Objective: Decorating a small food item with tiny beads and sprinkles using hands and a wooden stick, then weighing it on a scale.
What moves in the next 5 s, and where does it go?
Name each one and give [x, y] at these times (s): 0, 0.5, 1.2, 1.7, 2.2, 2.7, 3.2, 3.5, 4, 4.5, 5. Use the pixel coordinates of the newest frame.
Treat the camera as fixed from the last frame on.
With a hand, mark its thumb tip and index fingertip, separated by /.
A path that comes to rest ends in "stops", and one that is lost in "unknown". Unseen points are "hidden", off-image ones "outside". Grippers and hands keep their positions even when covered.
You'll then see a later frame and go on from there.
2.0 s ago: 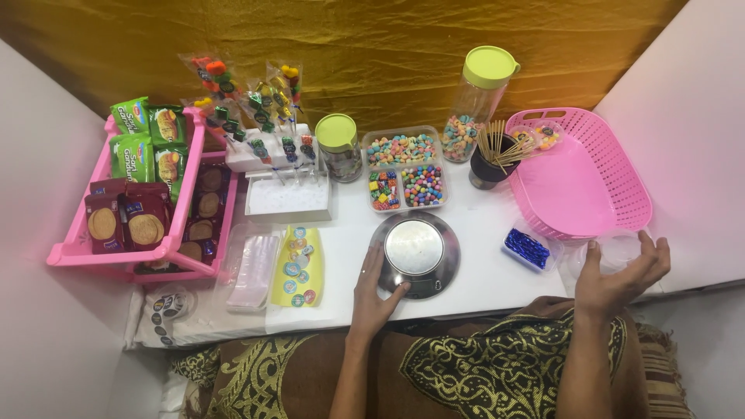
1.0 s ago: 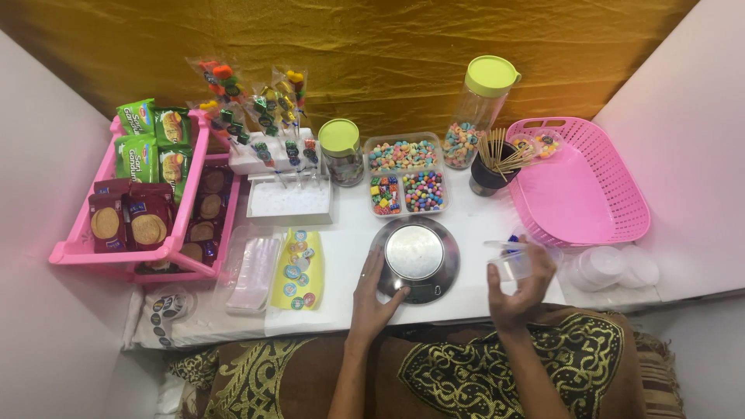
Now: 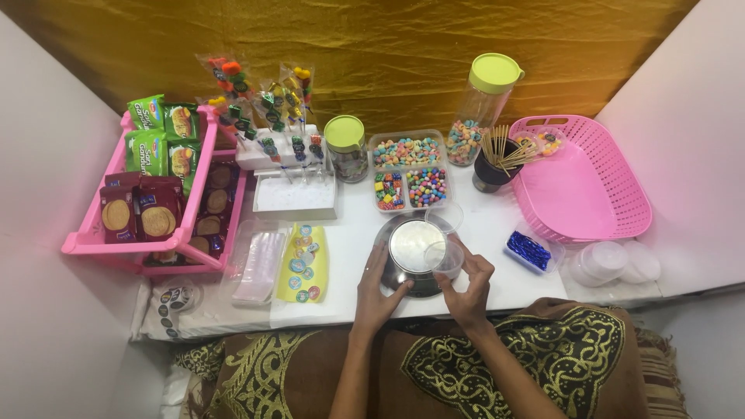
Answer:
small clear plastic cup with hinged lid: [443, 257] [416, 247] [406, 248] stops
left hand: [416, 283]/[387, 242] [413, 278]/[384, 240] [422, 263]/[394, 243] [422, 267]/[397, 243] [424, 264]/[395, 244] [423, 263]/[395, 242] [423, 263]/[395, 241] [423, 261]/[395, 240] [423, 259]/[396, 237] [422, 257]/[395, 236] [414, 267]/[396, 242]
right hand: [434, 270]/[461, 254] [412, 266]/[421, 254] [412, 276]/[419, 245] [412, 276]/[416, 242] [448, 246]/[452, 228] [446, 240]/[449, 227] [442, 240]/[447, 227] [443, 239]/[445, 227] [444, 239]/[446, 227] [482, 212]/[482, 206] [520, 168]/[517, 151]

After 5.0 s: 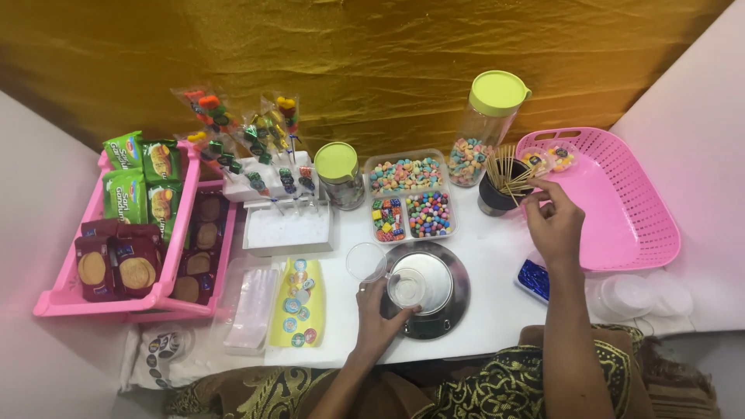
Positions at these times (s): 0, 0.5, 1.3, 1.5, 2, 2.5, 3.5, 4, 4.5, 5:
pair of thin wooden sticks: hidden [521, 195] [541, 186] [564, 190] [452, 250] [452, 257] [433, 262] [432, 262] [467, 231] [467, 227]
right hand: [532, 202]/[528, 183] [512, 200]/[515, 188] [563, 186]/[566, 181] [599, 191]/[601, 189] [466, 237]/[468, 230] [450, 260]/[451, 260] [434, 264]/[429, 260] [431, 265]/[425, 258] [457, 236]/[452, 228] [466, 231]/[462, 222]

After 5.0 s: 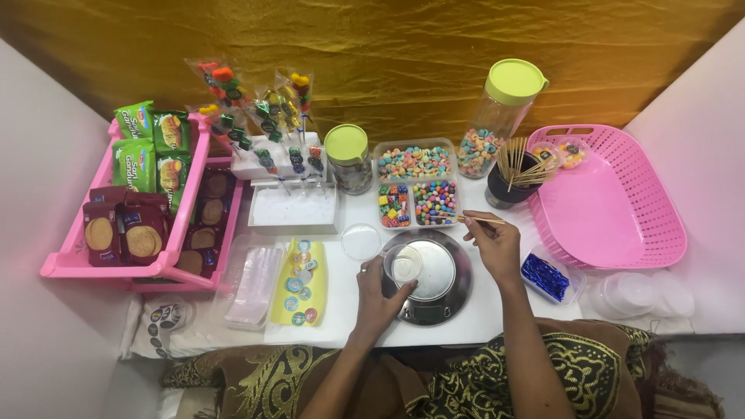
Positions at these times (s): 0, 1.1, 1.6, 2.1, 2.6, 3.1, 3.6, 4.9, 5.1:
pair of thin wooden sticks: [470, 218] [466, 215] [483, 215] [453, 244] [444, 253] [450, 248] [479, 222] [466, 231] [446, 246]
small blue bead: hidden hidden hidden [408, 251] [399, 263] stops
small blue bead: hidden hidden hidden hidden hidden hidden hidden [418, 234] [407, 261]
right hand: [469, 221]/[465, 212] [470, 218]/[465, 212] [482, 215]/[477, 207] [460, 246]/[452, 240] [451, 256]/[441, 249] [456, 251]/[447, 245] [476, 223]/[471, 214] [466, 232]/[460, 225] [451, 247]/[444, 242]

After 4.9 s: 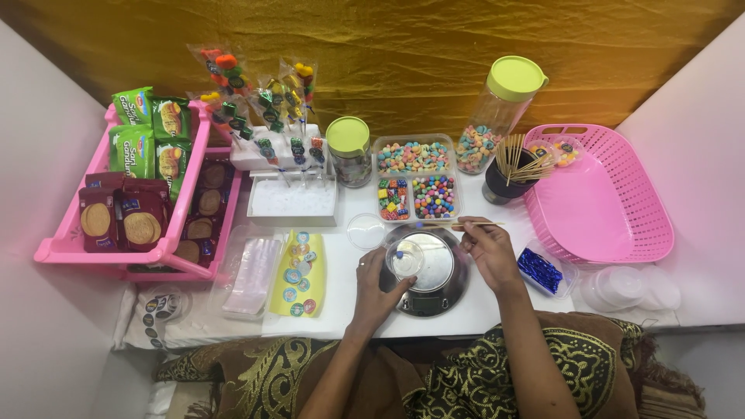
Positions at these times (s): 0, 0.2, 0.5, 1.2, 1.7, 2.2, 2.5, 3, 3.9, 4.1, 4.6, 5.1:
pair of thin wooden sticks: [464, 223] [445, 239] [442, 240] [475, 216] [468, 218] [471, 217] [449, 229] [439, 243] [477, 217] [469, 219] [459, 219] [459, 218]
small blue bead: [418, 226] [406, 253] [402, 254] [395, 269] stops
small blue bead: hidden hidden hidden hidden hidden hidden [408, 234] [397, 257] stops
right hand: [465, 224]/[459, 218] [450, 239]/[442, 234] [448, 242]/[440, 237] [476, 217]/[472, 209] [467, 221]/[464, 213] [471, 219]/[467, 212] [456, 229]/[448, 223] [439, 244]/[432, 238] [474, 218]/[471, 209] [466, 220]/[463, 211] [457, 222]/[452, 213] [460, 222]/[456, 215]

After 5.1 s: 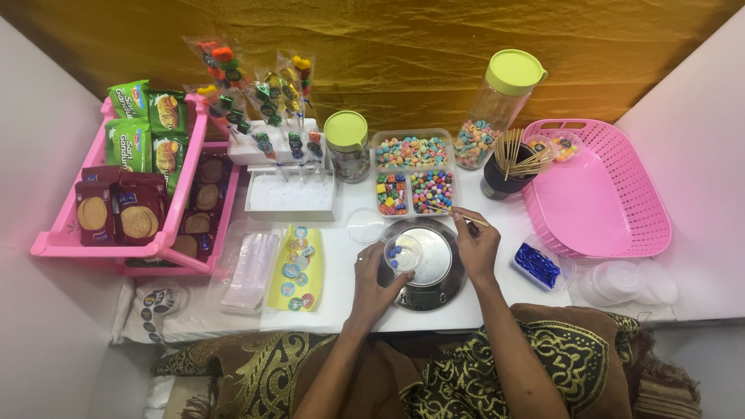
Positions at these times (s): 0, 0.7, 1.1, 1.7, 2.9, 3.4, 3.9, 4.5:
pair of thin wooden sticks: [458, 213] [456, 216] [456, 215] [437, 236] [437, 241] [468, 214] stops
small blue bead: hidden hidden [422, 205] [397, 251] hidden hidden hidden hidden
right hand: [459, 218]/[454, 211] [455, 219]/[451, 209] [458, 217]/[453, 210] [442, 235]/[433, 230] [436, 243]/[429, 239] [467, 215]/[461, 207] stops

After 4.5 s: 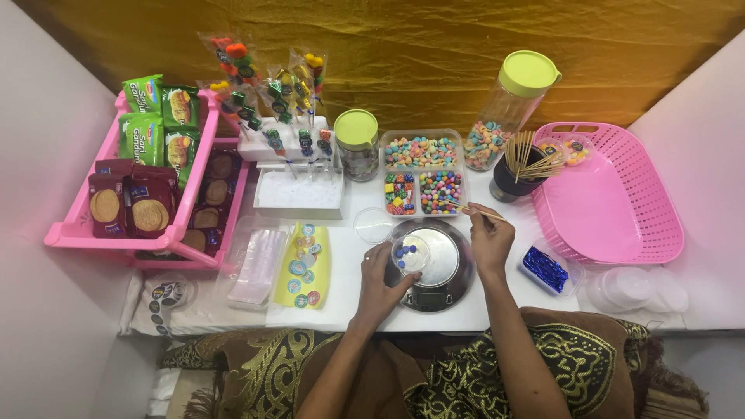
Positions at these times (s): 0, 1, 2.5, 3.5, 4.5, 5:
pair of thin wooden sticks: [474, 211] [450, 239] [466, 215] [459, 212] [476, 211] [463, 229]
right hand: [473, 212]/[468, 206] [451, 237]/[444, 233] [467, 217]/[459, 211] [462, 216]/[454, 208] [478, 213]/[470, 206] [469, 231]/[459, 225]

